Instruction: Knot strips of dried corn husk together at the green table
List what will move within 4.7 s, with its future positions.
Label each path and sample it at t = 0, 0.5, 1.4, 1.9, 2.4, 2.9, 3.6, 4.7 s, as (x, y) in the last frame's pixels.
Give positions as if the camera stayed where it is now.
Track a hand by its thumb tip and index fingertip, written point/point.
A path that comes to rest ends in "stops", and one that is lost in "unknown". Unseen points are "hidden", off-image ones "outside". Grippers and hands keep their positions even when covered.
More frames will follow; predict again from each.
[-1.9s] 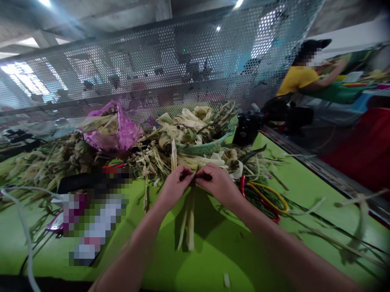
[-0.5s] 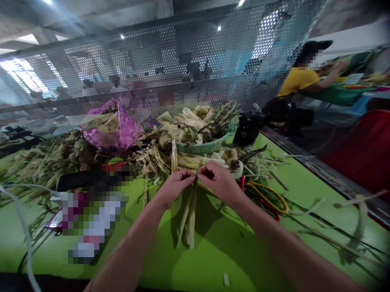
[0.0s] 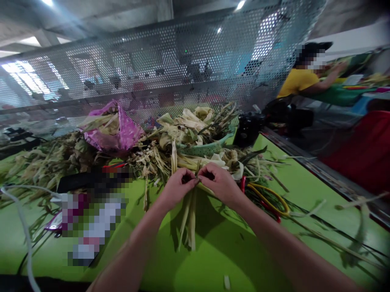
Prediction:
bundle of dried corn husk strips: (191, 204) (191, 204) (184, 197) (180, 199) (183, 194) (187, 190) (184, 184) (173, 187)
scissors with red and yellow handles: (257, 195) (257, 195) (257, 195) (257, 195) (257, 195) (257, 195) (257, 195) (249, 197)
left hand: (198, 180)/(195, 179) (192, 176)/(194, 179) (185, 167)/(182, 169) (183, 167)/(182, 171) (186, 167)/(185, 171) (193, 174)/(193, 177) (190, 173)/(188, 171) (181, 167)/(181, 166)
right hand: (200, 176)/(200, 178) (199, 177)/(200, 179) (203, 174)/(203, 177) (196, 180)/(197, 180) (195, 172)/(194, 176) (198, 171)/(199, 173) (191, 175)/(194, 177) (265, 207)/(257, 193)

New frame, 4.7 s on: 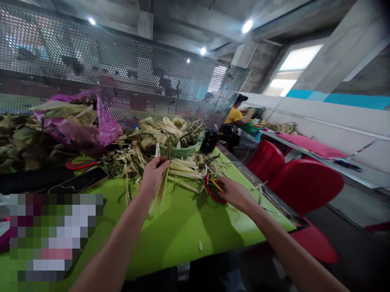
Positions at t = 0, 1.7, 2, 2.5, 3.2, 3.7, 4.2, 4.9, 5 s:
bundle of dried corn husk strips: (163, 179) (160, 170) (160, 171) (165, 172) (165, 173) (165, 174) (165, 181) (169, 180) (170, 179)
scissors with red and yellow handles: (212, 186) hidden (187, 191) (185, 186) (182, 185) (194, 181) (219, 184) (222, 177) (222, 177)
left hand: (172, 162)/(169, 162) (163, 155)/(161, 156) (165, 155)/(162, 156) (168, 157)/(166, 159) (169, 158)/(167, 159) (166, 157)/(165, 158) (170, 160)/(167, 159) (178, 164)/(176, 168) (178, 164)/(175, 168)

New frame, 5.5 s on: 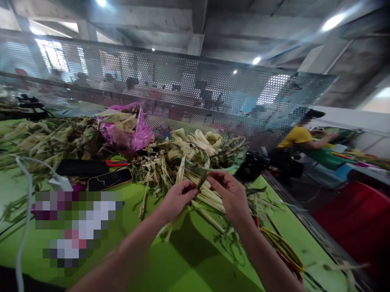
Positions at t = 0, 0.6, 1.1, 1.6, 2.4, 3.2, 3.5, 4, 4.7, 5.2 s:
bundle of dried corn husk strips: (189, 201) (188, 203) (189, 204) (182, 200) (188, 201) (187, 200) (189, 200) (185, 202) (183, 196) (180, 184)
left hand: (200, 191)/(200, 192) (199, 190)/(197, 194) (200, 191)/(199, 195) (193, 184)/(189, 189) (197, 190)/(197, 193) (199, 190)/(198, 191) (199, 189)/(197, 192) (196, 185)/(193, 189) (185, 175)/(182, 176) (179, 172)/(177, 163)
right hand: (210, 179)/(211, 175) (210, 180)/(212, 181) (211, 179)/(214, 179) (201, 185)/(205, 186) (206, 182)/(208, 181) (207, 181)/(208, 178) (206, 182)/(208, 182) (204, 186)/(206, 183) (204, 182)/(201, 179) (205, 193)/(201, 189)

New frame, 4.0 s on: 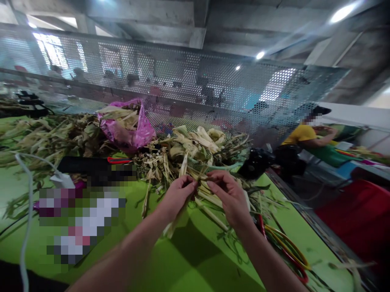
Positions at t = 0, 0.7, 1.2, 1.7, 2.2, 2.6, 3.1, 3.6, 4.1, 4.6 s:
bundle of dried corn husk strips: (188, 200) (185, 194) (183, 182) (205, 183) (214, 180) (212, 177) (204, 174) (202, 175) (205, 179) (203, 177)
left hand: (199, 182)/(196, 187) (188, 173)/(184, 174) (182, 169)/(180, 160) (199, 190)/(197, 198) (207, 192)/(204, 197) (204, 188)/(201, 195) (197, 180)/(195, 187) (193, 178)/(189, 186) (206, 188)/(203, 194) (200, 181)/(197, 194)
right hand: (208, 183)/(210, 180) (207, 180)/(204, 177) (208, 191)/(204, 187) (226, 178)/(223, 166) (221, 175)/(221, 177) (221, 175)/(224, 181) (215, 183)/(215, 182) (209, 192)/(206, 191) (206, 186)/(205, 186) (207, 190)/(201, 190)

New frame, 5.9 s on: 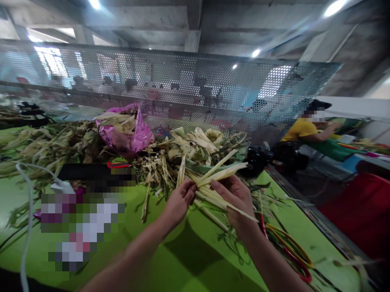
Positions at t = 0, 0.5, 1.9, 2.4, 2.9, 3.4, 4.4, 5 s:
bundle of dried corn husk strips: (206, 180) (201, 181) (192, 178) (192, 177) (202, 181) (198, 186) (202, 196) (194, 187)
left hand: (198, 186)/(197, 193) (193, 181)/(192, 190) (190, 182)/(187, 188) (190, 180)/(188, 182) (198, 188)/(196, 190) (197, 186)/(199, 189) (203, 197)/(208, 199) (191, 188)/(191, 187)
right hand: (213, 182)/(214, 177) (211, 180)/(209, 179) (204, 192)/(201, 192) (193, 205)/(186, 204) (206, 183)/(206, 186) (204, 189)/(199, 187) (207, 182)/(210, 193) (200, 192)/(197, 189)

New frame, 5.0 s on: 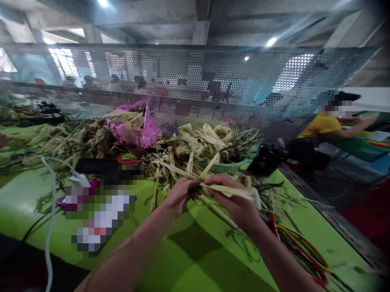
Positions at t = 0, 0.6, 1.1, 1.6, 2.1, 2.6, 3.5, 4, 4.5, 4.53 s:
left hand: (200, 184)/(200, 184) (198, 179)/(198, 175) (207, 184)/(208, 180) (204, 186)/(208, 182) (207, 179)/(203, 179) (209, 186)/(211, 184) (205, 188)/(209, 184) (197, 184)/(202, 179) (207, 184)/(207, 177) (207, 184)/(207, 177)
right hand: (209, 188)/(206, 186) (208, 186)/(211, 186) (211, 180)/(208, 185) (212, 185)/(211, 181) (218, 191)/(208, 187) (213, 186)/(209, 177) (209, 190)/(206, 175) (206, 197)/(197, 198) (214, 186)/(214, 181) (215, 185)/(215, 180)

